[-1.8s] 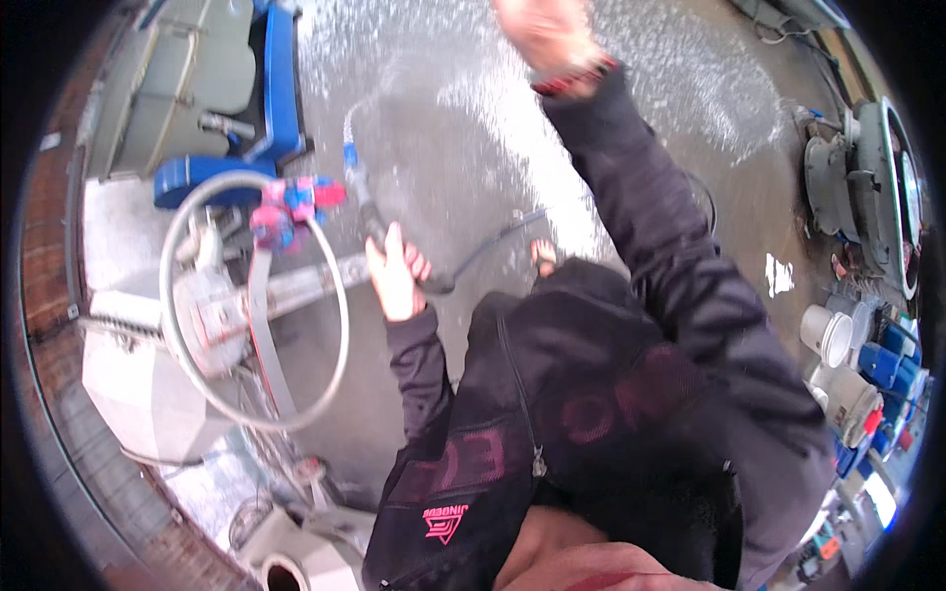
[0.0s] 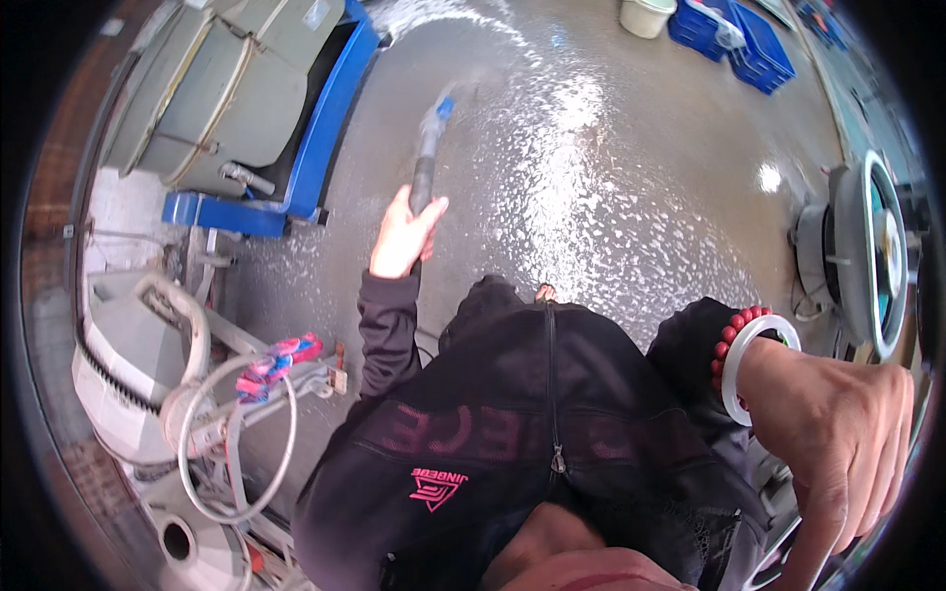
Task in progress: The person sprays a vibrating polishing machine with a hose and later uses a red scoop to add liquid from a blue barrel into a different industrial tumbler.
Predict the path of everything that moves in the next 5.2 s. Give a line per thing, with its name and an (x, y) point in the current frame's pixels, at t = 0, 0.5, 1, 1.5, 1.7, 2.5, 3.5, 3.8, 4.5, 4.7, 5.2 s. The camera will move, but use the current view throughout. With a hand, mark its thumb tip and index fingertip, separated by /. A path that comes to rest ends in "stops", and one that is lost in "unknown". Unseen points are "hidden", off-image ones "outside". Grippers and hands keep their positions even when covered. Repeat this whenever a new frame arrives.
dark hose with grey nozzle and blue valve: (424, 171) (492, 45) outside outside outside outside outside outside outside outside outside
left hand: (446, 199)/(429, 199) (513, 65)/(503, 69) outside/(499, 1) outside outside outside outside outside outside outside outside
right hand: (840, 531)/(848, 529) (879, 132)/(873, 147) (829, 68)/(826, 80) outside outside (677, 43)/(674, 46) outside outside outside outside outside

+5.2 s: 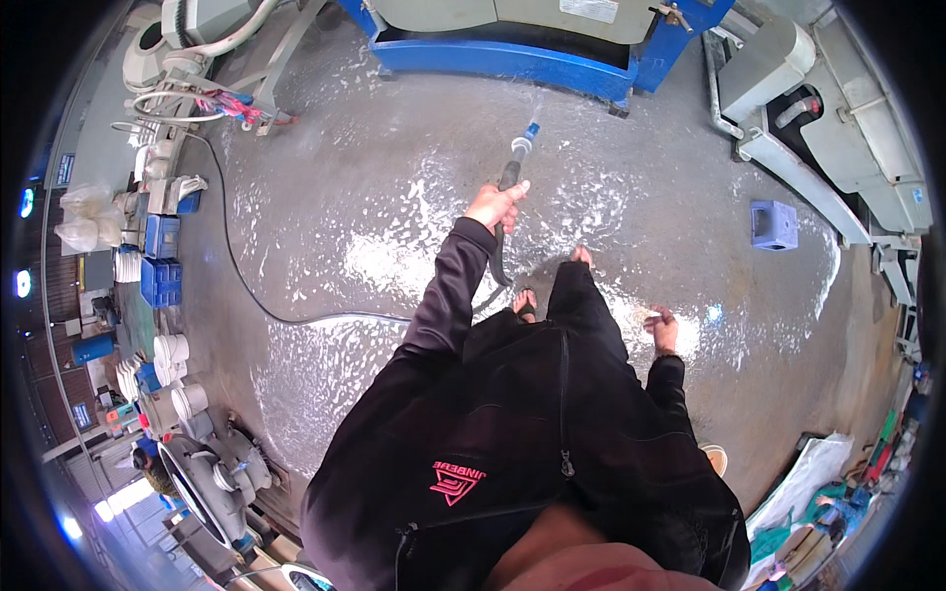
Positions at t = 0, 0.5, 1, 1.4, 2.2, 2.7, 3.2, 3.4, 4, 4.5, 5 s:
dark hose with grey nozzle and blue valve: (511, 170) (439, 134) (358, 170) (294, 126) (227, 87) (216, 82) (198, 167) (193, 203) (164, 261) (175, 251) (207, 241)
left hand: (528, 183)/(522, 198) (459, 134)/(456, 149) (378, 164)/(388, 171) (295, 129)/(321, 129) (223, 95)/(232, 101) (216, 83)/(226, 83) (195, 168)/(207, 158) (192, 203)/(200, 193) (165, 250)/(168, 250) (176, 236)/(180, 239) (207, 227)/(210, 225)
right hand: (655, 318)/(652, 306) (677, 242)/(676, 228) (628, 147)/(625, 148) (531, 116)/(531, 120) (400, 75)/(399, 80) (417, 60)/(421, 65) (379, 52)/(381, 56) (355, 59)/(355, 63) (265, 99)/(267, 101) (219, 145)/(221, 140) (207, 210)/(209, 214)

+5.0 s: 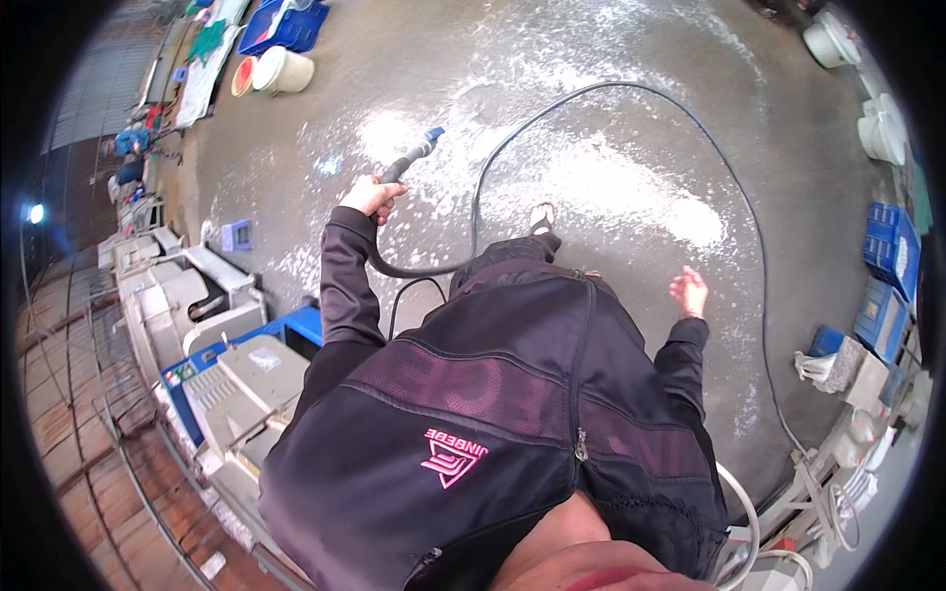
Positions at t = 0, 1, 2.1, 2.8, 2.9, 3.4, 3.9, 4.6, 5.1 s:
dark hose with grey nozzle and blue valve: (401, 165) outside (347, 223) (251, 233) (247, 233) (240, 265) (212, 268) (231, 242) (205, 249)
left hand: (405, 186)/(395, 189) outside (343, 223)/(364, 227) (246, 231)/(259, 238) (242, 235)/(256, 240) (233, 266)/(248, 273) (204, 274)/(216, 274) (226, 247)/(235, 249) (202, 253)/(209, 250)
right hand: (685, 274)/(683, 265) (728, 187)/(725, 190) (576, 48)/(581, 52) (422, 9)/(429, 10) (394, 11)/(399, 13) (349, 48)/(353, 50) (312, 87)/(317, 87) (216, 194)/(215, 196) (245, 243)/(245, 249)

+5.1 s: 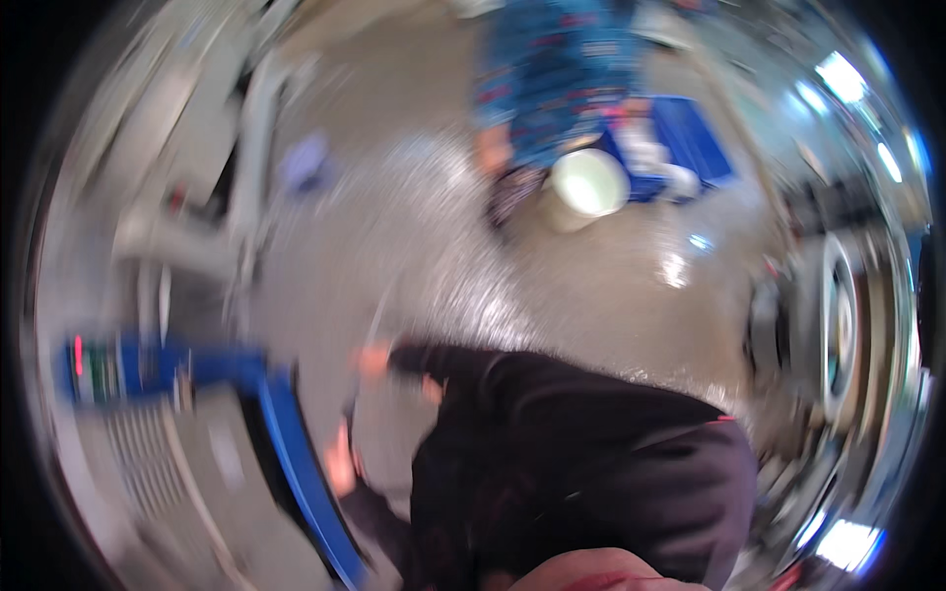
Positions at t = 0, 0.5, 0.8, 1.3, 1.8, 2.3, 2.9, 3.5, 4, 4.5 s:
dark hose with grey nozzle and blue valve: (349, 418) (308, 419) (283, 402) (279, 402) (294, 411) (431, 557) outside outside (643, 544) outside
left hand: (341, 425)/(364, 449) (304, 435)/(320, 443) (296, 408)/(301, 411) (281, 409)/(279, 410) (302, 420)/(306, 424) (429, 537)/(434, 531) outside outside (747, 514)/(751, 511) outside
right hand: (365, 375)/(351, 366) (303, 373)/(294, 364) (267, 366)/(257, 362) (257, 362)/(249, 366) (275, 417)/(277, 404) (368, 580)/(353, 584) (588, 528)/(587, 539) outside outside outside

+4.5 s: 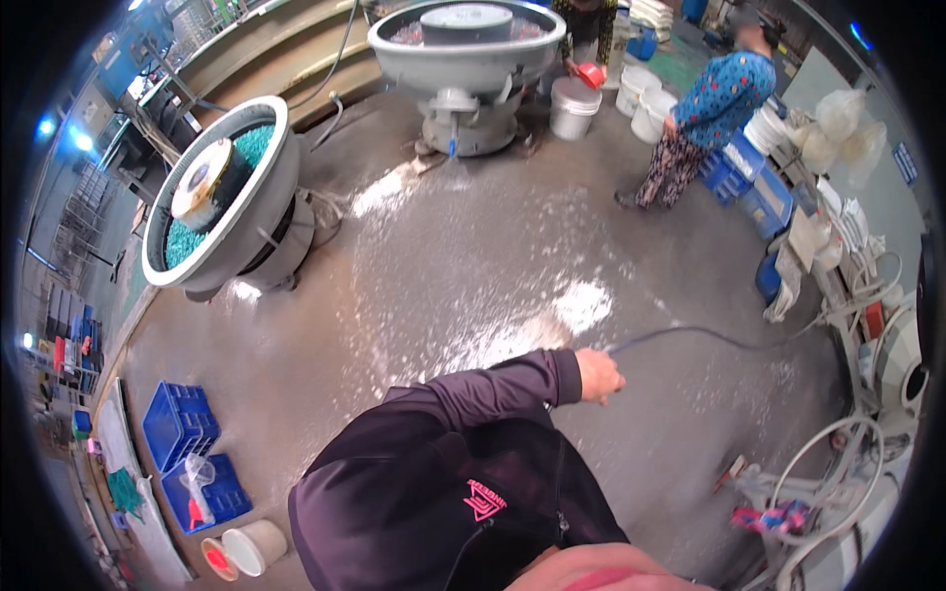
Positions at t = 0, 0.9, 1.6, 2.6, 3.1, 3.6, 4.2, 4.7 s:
dark hose with grey nozzle and blue valve: (628, 344) (648, 443) (669, 160) (663, 84) (654, 88) (610, 43) (580, 38) (572, 36)
left hand: (599, 407)/(610, 386) (752, 317)/(755, 326) (709, 170)/(694, 159) (684, 101)/(678, 102) (683, 103)/(680, 108) (628, 51)/(633, 65) (610, 47)/(608, 55) (604, 41)/(600, 46)
right hand: (633, 531)/(635, 534) (574, 482)/(565, 492) (685, 235)/(674, 244) (677, 128)/(659, 122) (627, 53)/(619, 48) (579, 14)/(572, 14) (546, 9)/(554, 20) (535, 10)/(542, 18)

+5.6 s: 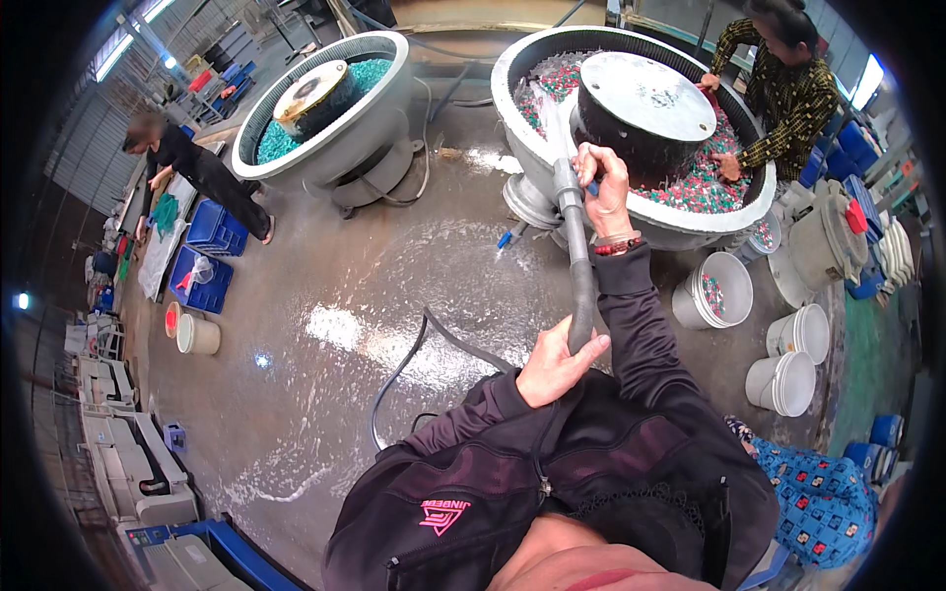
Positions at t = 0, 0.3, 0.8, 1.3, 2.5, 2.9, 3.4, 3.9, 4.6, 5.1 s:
dark hose with grey nozzle and blue valve: (581, 269) (577, 266) (509, 202) (562, 239) (569, 243) (556, 242) (598, 274) (571, 262) (533, 264) (462, 275)
left hand: (605, 334)/(590, 340) (590, 312)/(586, 328) (514, 231)/(540, 261) (574, 275)/(585, 300) (592, 299)/(578, 302) (581, 302)/(569, 304) (614, 322)/(607, 327) (603, 317)/(592, 323) (542, 304)/(532, 319) (460, 275)/(462, 290)
right hand: (596, 148)/(594, 178) (584, 143)/(585, 160) (513, 71)/(499, 69) (556, 148)/(554, 153) (568, 161)/(565, 167) (552, 158)/(552, 163) (612, 189)/(606, 193) (564, 171)/(558, 175) (533, 201)/(531, 202) (452, 242)/(448, 249)

